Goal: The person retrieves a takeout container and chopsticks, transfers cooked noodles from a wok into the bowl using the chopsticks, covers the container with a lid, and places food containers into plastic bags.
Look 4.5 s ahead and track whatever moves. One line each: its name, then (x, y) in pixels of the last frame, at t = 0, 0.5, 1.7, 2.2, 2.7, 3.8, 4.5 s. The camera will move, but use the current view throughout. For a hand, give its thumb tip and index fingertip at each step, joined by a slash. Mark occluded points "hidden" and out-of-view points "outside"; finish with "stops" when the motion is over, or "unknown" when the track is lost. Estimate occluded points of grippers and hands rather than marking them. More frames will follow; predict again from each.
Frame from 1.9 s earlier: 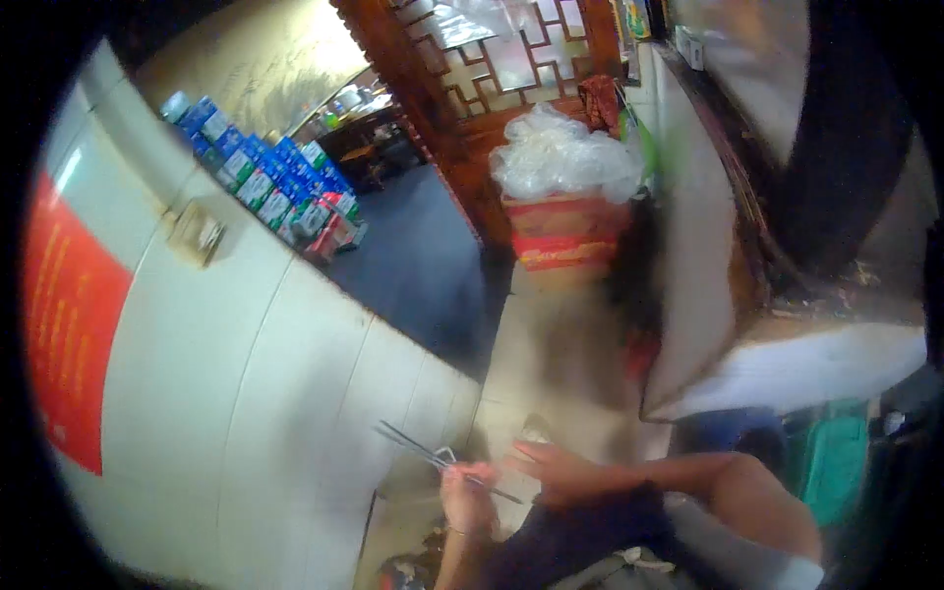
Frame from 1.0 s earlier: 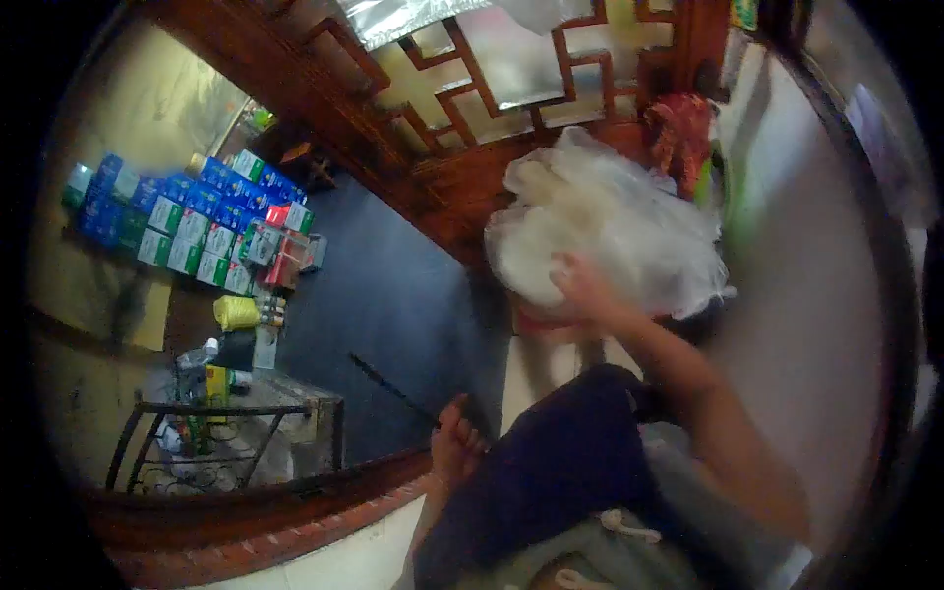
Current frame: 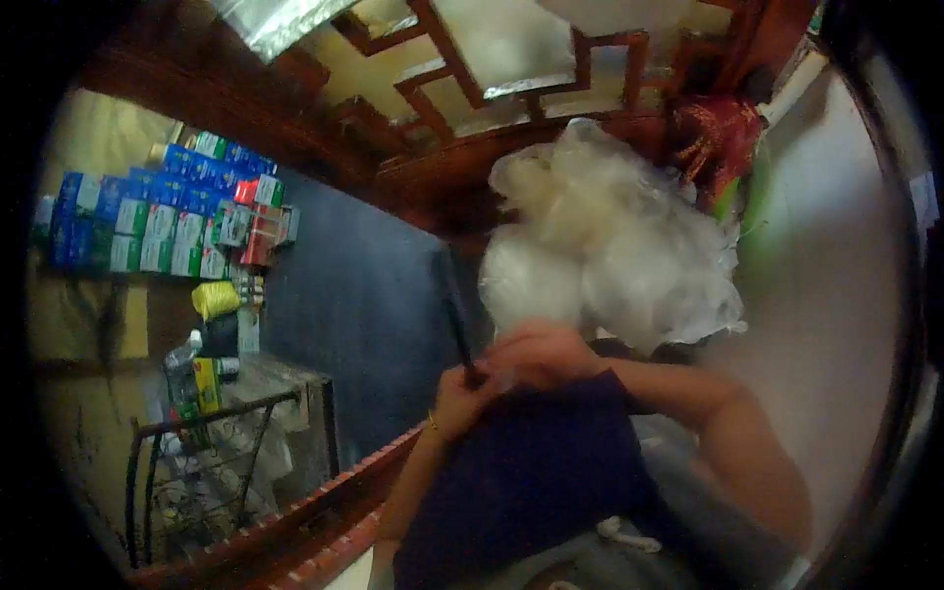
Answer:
pair of long black chopsticks: (459, 332) (342, 352) (360, 356) (364, 352) (387, 350) hidden hidden
clear plastic bag of lids: (531, 288) (496, 326) (494, 315) (499, 311) (544, 299) (521, 296) (521, 296)
clear round plastic lid: hidden hidden hidden hidden (495, 393) (353, 340) (391, 354)
left hand: (495, 369)/(497, 371) (392, 361)/(399, 368) (415, 369)/(425, 374) (429, 366)/(433, 366) (484, 365)/(472, 350) (329, 408)/(345, 388) (350, 411)/(366, 384)
right hand: (516, 367)/(497, 364) (548, 398)/(540, 383) (481, 320)/(471, 295) (532, 289)/(531, 280) (595, 336)/(588, 340) (627, 285)/(647, 225) (654, 291)/(642, 208)

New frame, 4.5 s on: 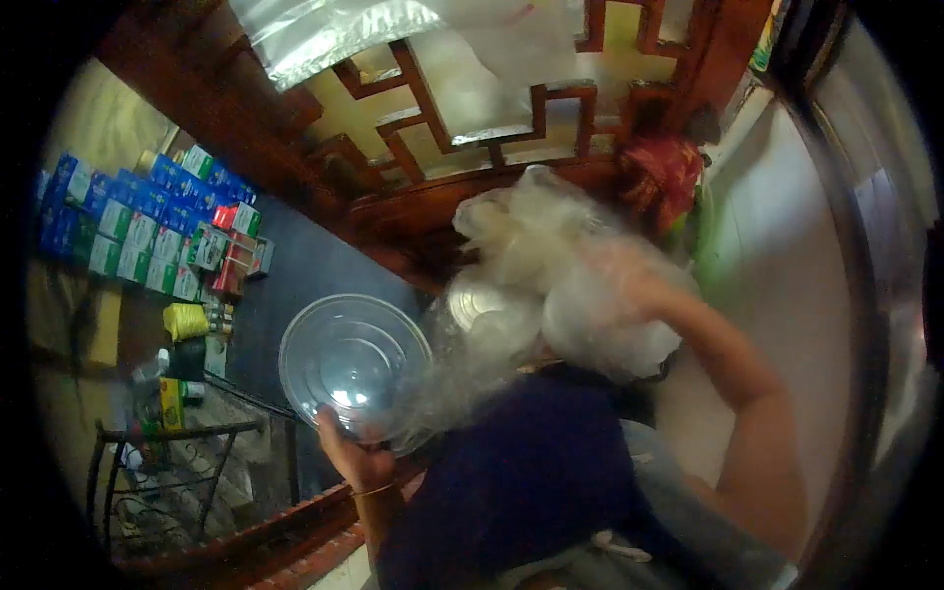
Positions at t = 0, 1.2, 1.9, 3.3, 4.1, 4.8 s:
pair of long black chopsticks: hidden (369, 353) (444, 338) (370, 396) outside hidden
clear round plastic lid: (356, 367) (439, 335) (501, 323) (440, 369) outside hidden
bagged stack of plastic bowls: (612, 313) (563, 304) (554, 280) (529, 360) hidden hidden
clear plastic takeout bowl: hidden (645, 258) (638, 211) (615, 219) outside outside
left hand: (314, 416)/(331, 395) (402, 356)/(410, 357) (467, 337)/(478, 338) (421, 397)/(429, 399) outside unknown
right hand: (601, 319)/(588, 244) (611, 292)/(592, 207) (622, 252)/(595, 161) (691, 159)/(555, 141) outside unknown

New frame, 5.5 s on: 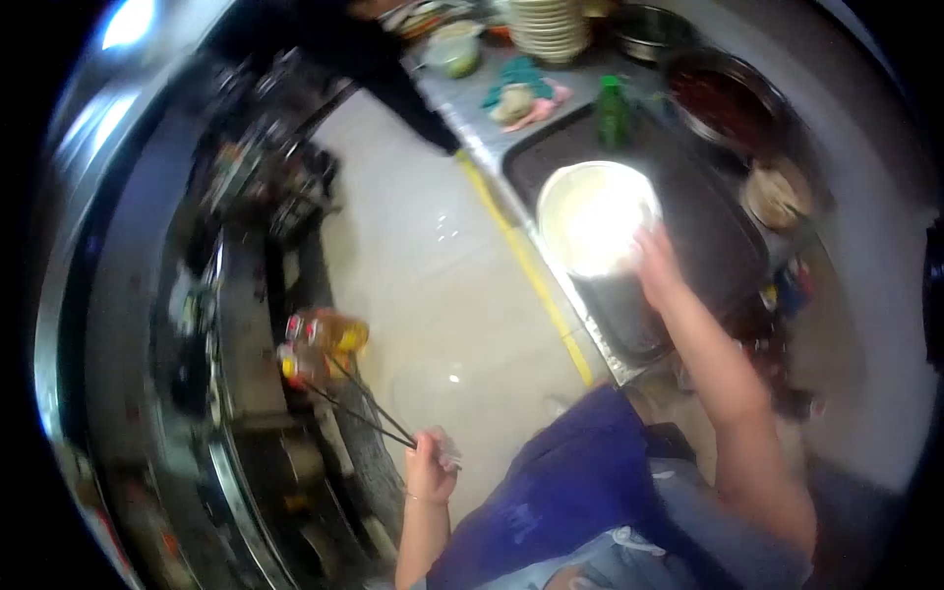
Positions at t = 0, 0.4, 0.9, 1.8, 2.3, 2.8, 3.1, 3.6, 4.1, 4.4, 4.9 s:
pair of long black chopsticks: (376, 416) (372, 264) (444, 195) (241, 379) (234, 444) (199, 456) (207, 446) (198, 452) (238, 456) (304, 517) (278, 471)
clear round plastic lid: (450, 395) (465, 295) (696, 279) hidden hidden hidden hidden hidden hidden hidden (328, 419)
clear plastic takeout bowl: (597, 218) (599, 180) (446, 378) stops
black wok with wooden handle: hidden hidden hidden hidden (199, 499) (199, 499) (199, 497) (197, 498) (210, 434) (253, 419) (283, 366)
left hand: (419, 437)/(436, 443) (406, 283)/(418, 296) (464, 224)/(476, 238) (246, 378)/(265, 352) (299, 492)/(309, 488) (232, 530)/(234, 519) (207, 517)/(205, 506) (202, 508)/(203, 509) (214, 493)/(217, 490) (233, 484)/(239, 479) (252, 417)/(256, 413)
right hand: (633, 229)/(638, 212) (623, 205)/(661, 186) (710, 270)/(719, 268) (244, 387)/(244, 376) (231, 433)/(239, 436) (194, 450)/(198, 450) (206, 446)/(208, 444) (197, 462)/(201, 455) (241, 471)/(242, 466) (302, 525)/(308, 525) (270, 503)/(276, 497)

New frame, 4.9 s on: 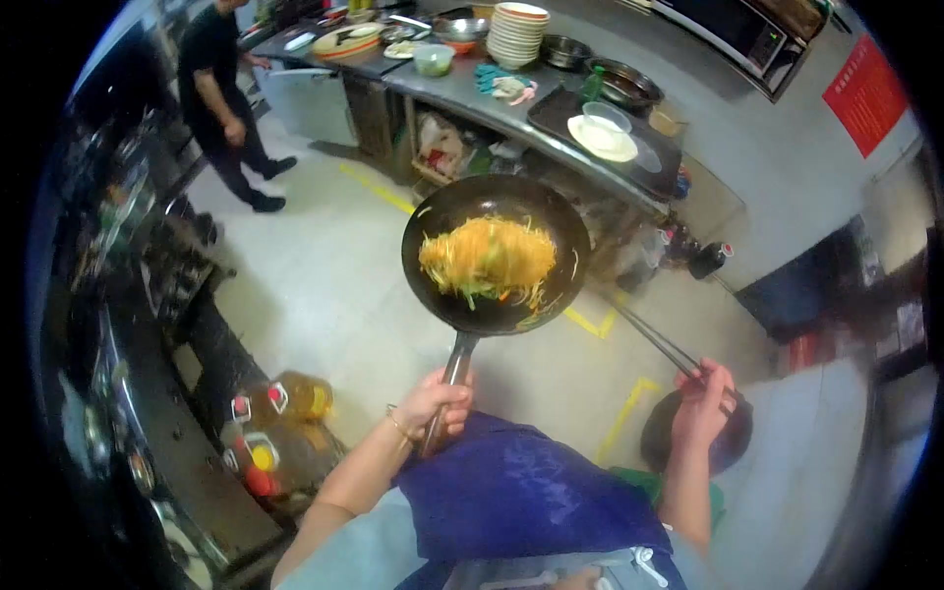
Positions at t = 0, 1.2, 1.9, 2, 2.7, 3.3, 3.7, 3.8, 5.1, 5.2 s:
pair of long black chopsticks: (664, 347) (576, 293) (583, 295) (573, 281) (577, 288) (556, 298) (569, 320) (581, 323) (541, 292) (541, 293)
black wok with wooden handle: (496, 254) (487, 201) (531, 179) (534, 177) (540, 182) (540, 183) (538, 175) (537, 175) (557, 204) (557, 205)
left hand: (466, 394)/(465, 383) (413, 366)/(414, 348) (416, 283)/(425, 270) (417, 277)/(428, 263) (418, 269)/(425, 256) (418, 268)/(425, 256) (420, 268)/(426, 255) (419, 269)/(426, 256) (425, 278)/(428, 262) (425, 277)/(426, 261)
right hand: (720, 371)/(708, 364) (603, 282)/(589, 280) (617, 298)/(606, 291) (602, 280)/(598, 269) (607, 291)/(600, 284) (591, 305)/(580, 303) (602, 344)/(595, 335) (609, 344)/(603, 333) (565, 316)/(560, 305) (568, 321)/(563, 311)

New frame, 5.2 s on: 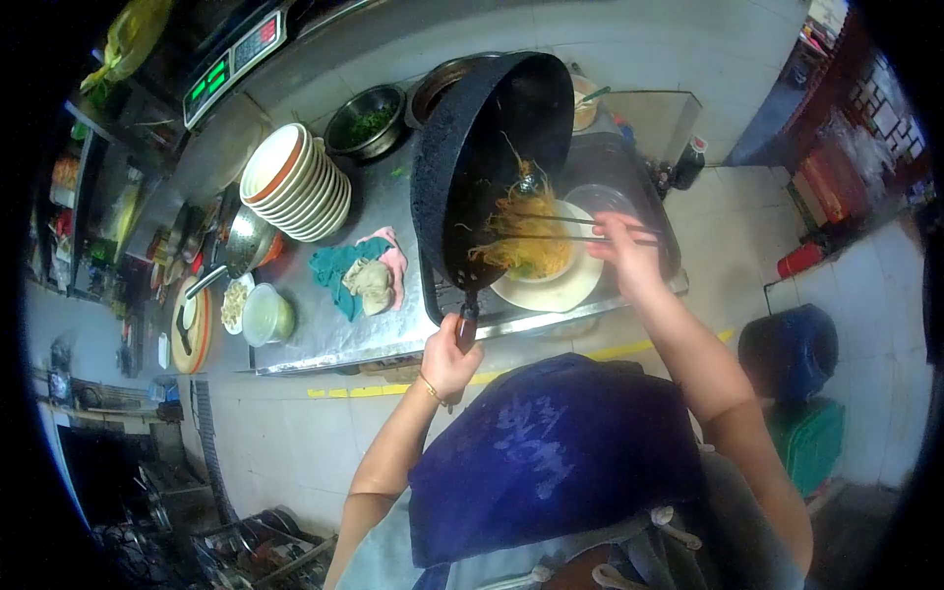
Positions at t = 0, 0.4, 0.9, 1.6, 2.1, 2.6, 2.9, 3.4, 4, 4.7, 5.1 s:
pair of long black chopsticks: (569, 230) (615, 202) (609, 174) (574, 228) (606, 226) (610, 223) (617, 231) (625, 214) (624, 233) (646, 193) (592, 188)
black wok with wooden handle: (488, 167) (481, 163) (471, 157) (477, 154) (505, 153) (510, 155) (506, 163) (508, 167) (489, 157) (394, 194) (343, 341)
left hand: (478, 343)/(462, 332) (474, 342)/(459, 326) (479, 343)/(461, 331) (484, 338)/(465, 319) (486, 331)/(471, 311) (488, 327)/(472, 314) (484, 337)/(468, 318) (489, 345)/(472, 335) (489, 337)/(473, 316) (486, 376)/(464, 363) (466, 461)/(452, 455)
right hand: (613, 217)/(599, 218) (647, 198)/(636, 198) (626, 165)/(608, 160) (624, 235)/(615, 234) (646, 215)/(631, 216) (644, 213)/(627, 212) (649, 223)/(634, 222) (645, 202)/(631, 203) (649, 223)/(632, 223) (669, 184)/(655, 186) (604, 172)/(594, 175)

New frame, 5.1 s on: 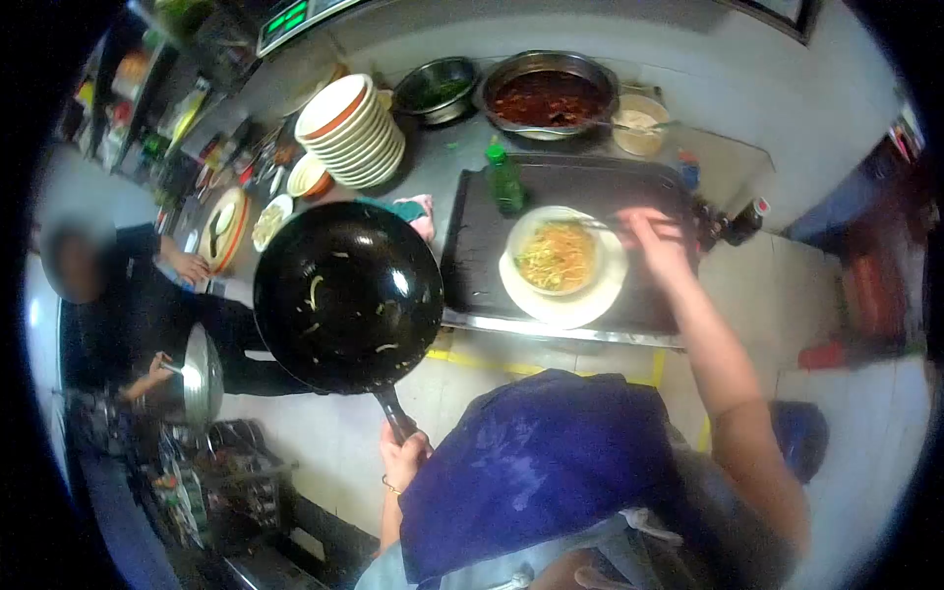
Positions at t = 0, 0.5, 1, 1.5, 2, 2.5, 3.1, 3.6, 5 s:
pair of long black chopsticks: (619, 227) (393, 260) (404, 185) (388, 176) hidden hidden hidden hidden hidden
black wok with wooden handle: (348, 296) (341, 386) (330, 363) (338, 308) (328, 365) (359, 571) outside outside hidden
left hand: (420, 434)/(410, 425) (422, 479)/(413, 473) (380, 457)/(375, 455) (358, 413)/(358, 406) (382, 458)/(383, 444) outside/(434, 579) outside outside outside
right hand: (636, 216)/(625, 215) (403, 263)/(396, 253) (403, 182)/(404, 180) (391, 166)/(392, 166) (396, 270)/(406, 271) (366, 381)/(364, 368) (374, 495)/(378, 490) (338, 573)/(337, 571) outside

